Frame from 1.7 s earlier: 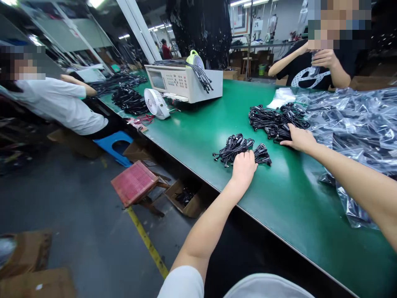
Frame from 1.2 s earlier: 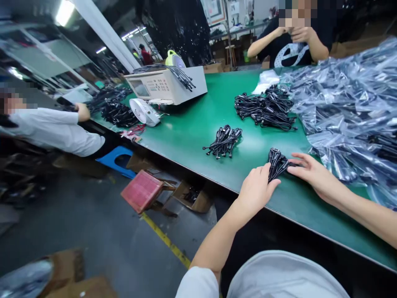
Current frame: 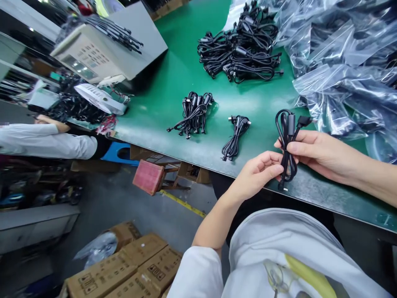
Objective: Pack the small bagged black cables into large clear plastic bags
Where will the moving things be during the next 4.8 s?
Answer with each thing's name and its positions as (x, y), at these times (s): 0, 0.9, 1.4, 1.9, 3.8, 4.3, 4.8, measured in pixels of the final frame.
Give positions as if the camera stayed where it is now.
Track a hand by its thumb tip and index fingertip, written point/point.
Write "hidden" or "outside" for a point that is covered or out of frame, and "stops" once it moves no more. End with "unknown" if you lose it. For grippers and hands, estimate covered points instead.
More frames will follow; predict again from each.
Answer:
coiled black cable: (288, 145) (304, 133) (306, 132) (303, 140) (252, 177) hidden hidden
left hand: (289, 168)/(287, 165) (288, 176)/(285, 165) (277, 164)/(280, 160) (263, 161)/(270, 152) (251, 170)/(254, 172) (237, 154)/(236, 153) (166, 155)/(163, 147)
right hand: (284, 147)/(277, 147) (293, 129)/(299, 133) (292, 128)/(307, 139) (290, 132)/(313, 148) unknown

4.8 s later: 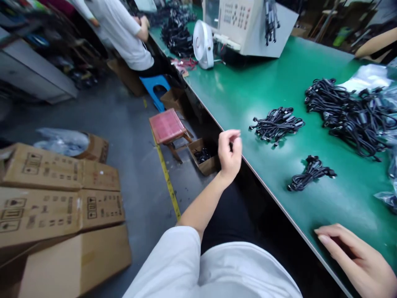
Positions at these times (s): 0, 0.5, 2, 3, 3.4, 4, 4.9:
coiled black cable: hidden (292, 136) (368, 220) (374, 229) (374, 233) outside outside
left hand: (240, 140)/(239, 130) (283, 145)/(291, 122) (393, 231)/(364, 201) (378, 230)/(382, 211) (384, 245)/(389, 225) outside/(395, 282) outside

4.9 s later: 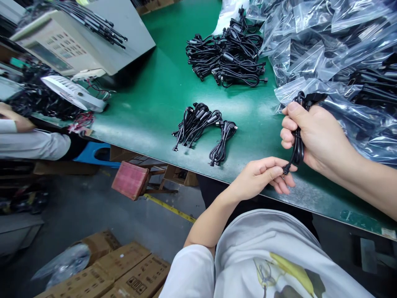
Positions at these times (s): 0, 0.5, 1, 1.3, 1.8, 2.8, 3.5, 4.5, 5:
coiled black cable: (298, 132) (289, 140) (282, 145) (287, 144) (284, 152) (278, 151) (298, 128) (302, 121) (287, 147)
coiled black cable: (221, 142) (226, 130) (269, 134) (252, 142) (252, 144) (256, 156) (277, 134) (286, 126) (278, 149)
coiled black cable: (225, 144) (229, 129) (250, 128) (250, 128) (250, 128) (250, 128) (250, 128) (247, 142) (263, 144)
left hand: (288, 167)/(296, 170) (234, 143)/(223, 130) (254, 145)/(258, 137) (248, 155)/(237, 139) (242, 154)/(240, 142) (245, 157)/(237, 140) (291, 190)/(282, 182) (260, 159)/(246, 141) (259, 162)/(253, 138)
right hand: (285, 101)/(284, 114) (260, 136)/(258, 140) (255, 145)/(248, 137) (252, 152)/(253, 153) (252, 160)/(248, 149) (248, 165)/(260, 180) (263, 128)/(262, 127) (266, 129)/(271, 124) (257, 143)/(260, 148)

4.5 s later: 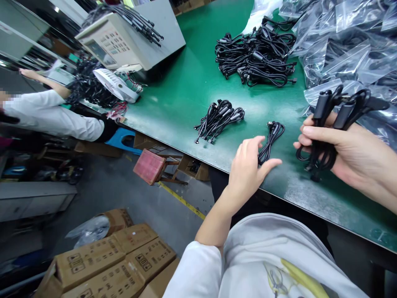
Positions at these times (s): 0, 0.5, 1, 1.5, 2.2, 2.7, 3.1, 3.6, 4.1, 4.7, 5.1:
coiled black cable: (343, 124) (319, 151) (305, 170) (305, 171) (301, 173) (316, 147) (327, 136) (332, 134) (325, 136) (328, 135) (321, 141)
coiled black cable: (320, 128) (306, 152) (294, 169) (294, 169) (292, 172) (305, 149) (317, 138) (320, 137) (315, 138) (316, 139) (306, 144)
coiled black cable: (270, 142) (289, 146) (284, 181) (283, 180) (281, 179) (294, 149) (307, 140) (311, 142) (305, 140) (306, 141) (298, 149)
coiled black cable: hidden hidden hidden hidden hidden hidden (227, 119) (227, 119) (228, 120) (230, 122) (273, 142)
left hand: (284, 161)/(271, 141) (284, 163)/(281, 138) (274, 161)/(274, 150) (272, 160)/(272, 149) (275, 168)/(270, 162) (274, 168)/(272, 159) (294, 180)/(286, 172) (270, 168)/(268, 161) (221, 132)/(220, 124) (220, 130)/(222, 128) (269, 154)/(269, 161)
right hand: (298, 130)/(304, 125) (284, 144)/(285, 150) (275, 173)/(280, 181) (273, 174)/(278, 180) (276, 174)/(272, 181) (289, 142)/(284, 149) (303, 126)/(292, 134) (298, 138)/(292, 137) (303, 119)/(298, 131) (304, 120)/(299, 132) (289, 143)/(286, 140)

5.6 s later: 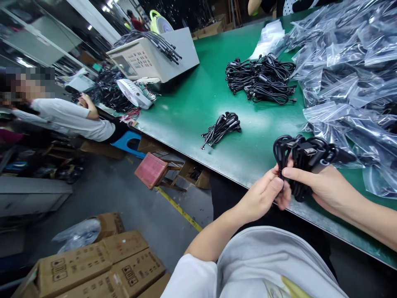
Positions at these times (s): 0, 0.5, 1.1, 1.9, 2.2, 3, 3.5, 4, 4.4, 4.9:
coiled black cable: (321, 161) (303, 176) (306, 176) (328, 152) (325, 149) (319, 154) (318, 155) (314, 159) (308, 161) (310, 160)
coiled black cable: (307, 164) (292, 177) (294, 174) hidden hidden hidden hidden hidden hidden hidden
coiled black cable: (299, 167) (284, 176) (283, 174) hidden hidden hidden hidden hidden hidden hidden
coiled black cable: (283, 161) (277, 191) (272, 187) (296, 156) (294, 154) (291, 157) (290, 158) (286, 162) (280, 166) (282, 165)
left hand: (280, 174)/(283, 183) (269, 176)/(263, 171) (256, 172)/(257, 162) (292, 199)/(291, 194) (287, 192)/(288, 194) (276, 183)/(284, 195) (273, 179)/(282, 194) (267, 177)/(268, 169) (261, 174)/(265, 172) (261, 174)/(263, 173)
right hand: (284, 169)/(286, 168) (278, 188)/(281, 189) (269, 189)/(276, 194) (296, 150)/(300, 147) (293, 152)/(298, 148) (291, 153)/(294, 149) (289, 154)/(292, 150) (285, 159)/(288, 156) (281, 163)/(284, 159) (281, 163)/(285, 159)

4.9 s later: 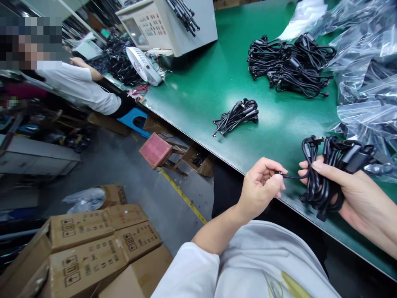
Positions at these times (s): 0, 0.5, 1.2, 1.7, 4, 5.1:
coiled black cable: (346, 167) (344, 167) (369, 157) (366, 158) hidden (296, 86)
coiled black cable: (312, 168) (311, 168) (331, 156) (332, 154) hidden hidden
coiled black cable: hidden hidden hidden hidden (238, 118) (310, 147)
left hand: (284, 174)/(283, 173) (284, 175)/(284, 173) (287, 182)/(286, 176) (283, 181)/(286, 176) (240, 126)/(232, 116) (264, 172)/(280, 181)
right hand: (309, 165)/(310, 160) (308, 165)/(309, 161) (321, 161)/(330, 162) (322, 160)/(331, 159) unknown

